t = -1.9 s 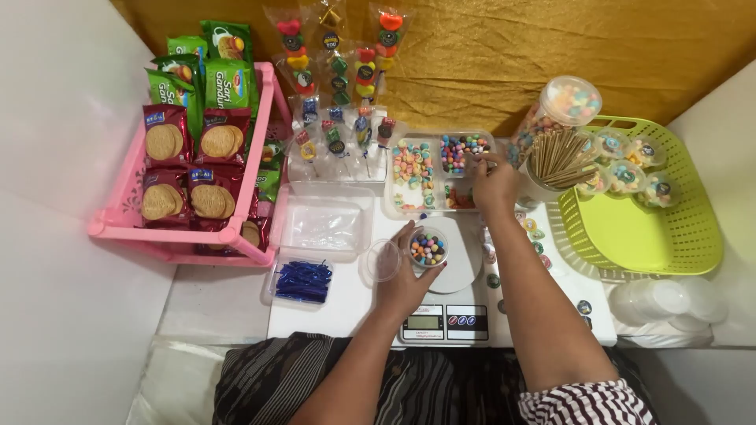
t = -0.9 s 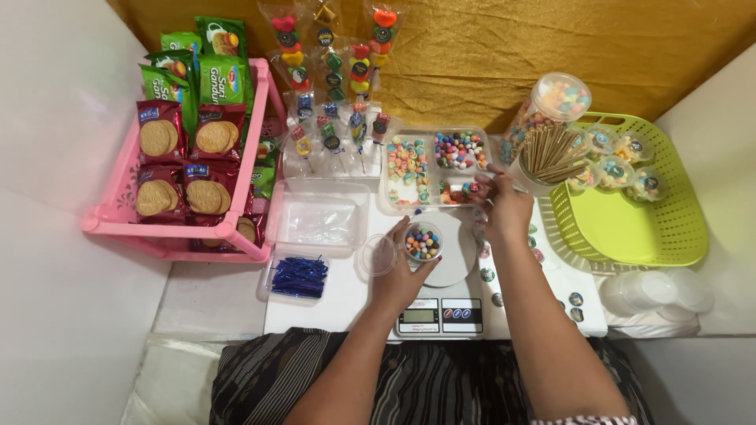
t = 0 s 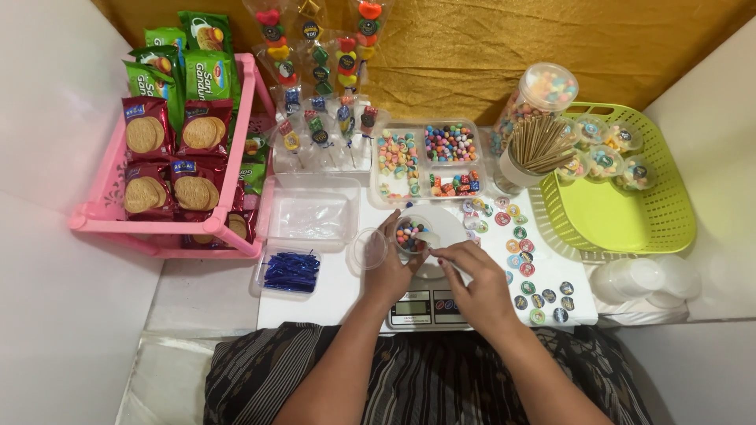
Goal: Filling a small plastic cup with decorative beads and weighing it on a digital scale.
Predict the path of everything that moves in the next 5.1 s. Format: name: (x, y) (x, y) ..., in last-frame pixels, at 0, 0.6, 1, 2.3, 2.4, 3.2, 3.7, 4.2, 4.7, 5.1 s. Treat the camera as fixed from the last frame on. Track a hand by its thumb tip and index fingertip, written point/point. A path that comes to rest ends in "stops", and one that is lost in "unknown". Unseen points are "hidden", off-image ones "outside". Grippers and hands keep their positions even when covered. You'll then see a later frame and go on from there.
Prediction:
right hand: (444, 259)/(431, 252) (439, 263)/(429, 260) (436, 260)/(426, 259) (437, 256)/(425, 247) (443, 265)/(433, 247) (435, 258)/(423, 249) (435, 259)/(424, 251) (443, 257)/(431, 251) (448, 249)/(434, 240) (437, 248)/(424, 238)

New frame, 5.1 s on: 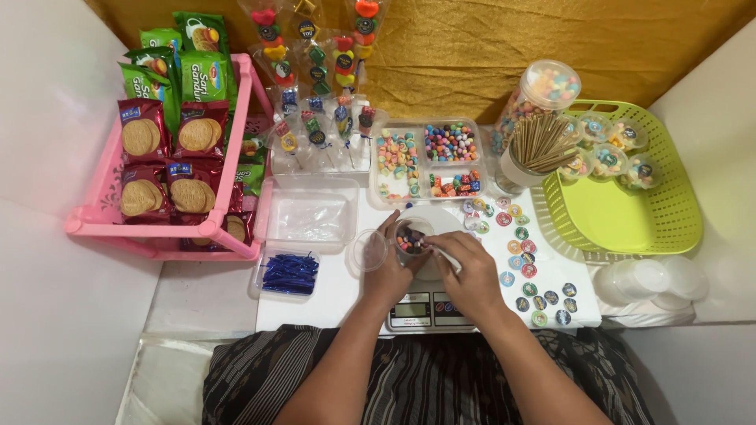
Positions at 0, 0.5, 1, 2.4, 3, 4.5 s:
right hand: (437, 249)/(424, 240) (442, 251)/(430, 243) (442, 253)/(430, 247) (442, 244)/(430, 237) (440, 248)/(429, 241) (435, 259)/(424, 255)

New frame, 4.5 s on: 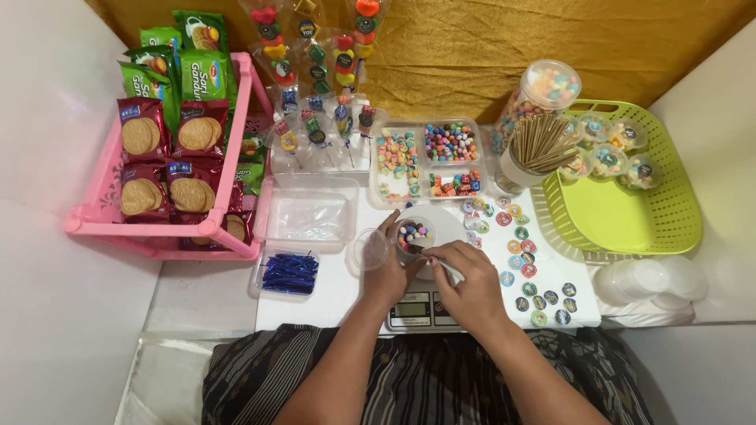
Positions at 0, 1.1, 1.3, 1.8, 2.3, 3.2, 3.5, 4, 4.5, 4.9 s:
small clear plastic spoon: (433, 259) (443, 244) (445, 243) (440, 250) (436, 252) (440, 239) (439, 245) (434, 253) (431, 258) (428, 261)
right hand: (434, 259)/(423, 255) (444, 253)/(432, 242) (447, 250)/(438, 237) (446, 251)/(437, 249) (440, 252)/(433, 250) (448, 242)/(435, 234) (443, 249)/(430, 240) (434, 254)/(427, 249) (435, 256)/(426, 252) (429, 259)/(424, 257)

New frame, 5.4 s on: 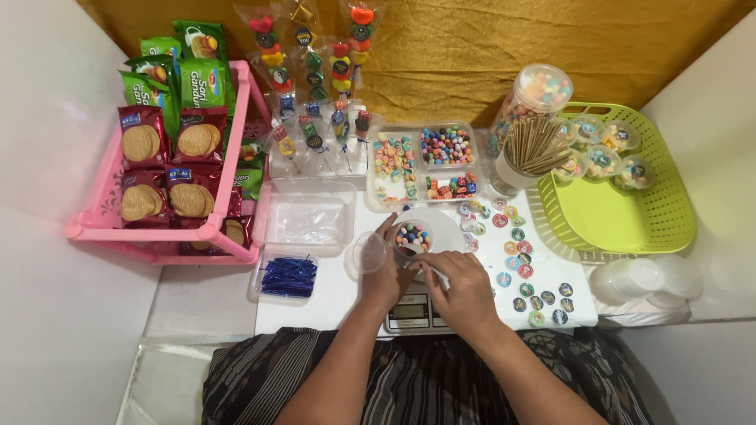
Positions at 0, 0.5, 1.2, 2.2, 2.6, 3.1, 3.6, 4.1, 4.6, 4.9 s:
small clear plastic spoon: (424, 263) (426, 262) (430, 256) (426, 260) (431, 259) (428, 262) (432, 248) (430, 248) (433, 252) (433, 257)
right hand: (424, 262)/(418, 258) (428, 261)/(421, 259) (435, 257)/(421, 255) (427, 261)/(419, 258) (434, 259)/(427, 259) (427, 261)/(422, 259) (432, 247)/(421, 243) (431, 251)/(422, 249) (435, 251)/(427, 252) (434, 257)/(427, 255)

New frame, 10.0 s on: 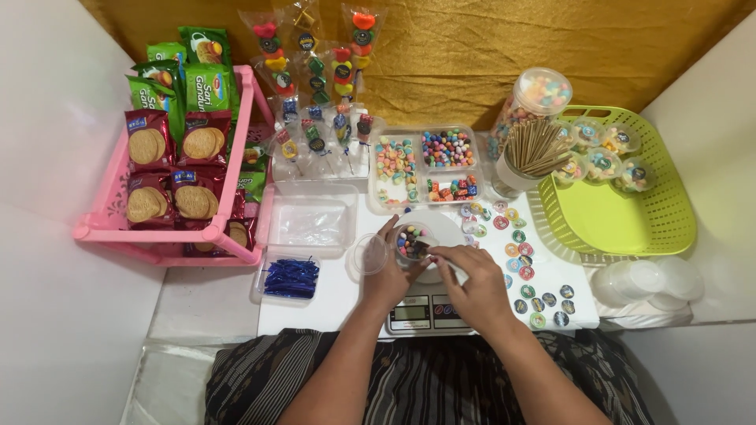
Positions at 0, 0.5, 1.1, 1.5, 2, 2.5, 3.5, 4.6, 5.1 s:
small clear plastic spoon: (433, 256) (493, 224) (486, 198) (466, 148) (468, 157) (462, 210) (435, 277) (461, 164) (466, 164)
right hand: (439, 255)/(428, 252) (508, 224)/(497, 216) (494, 203)/(479, 190) (468, 152)/(456, 151) (483, 157)/(473, 149) (486, 212)/(473, 199) (439, 276)/(428, 274) (484, 171)/(481, 168) (469, 260)/(472, 237)

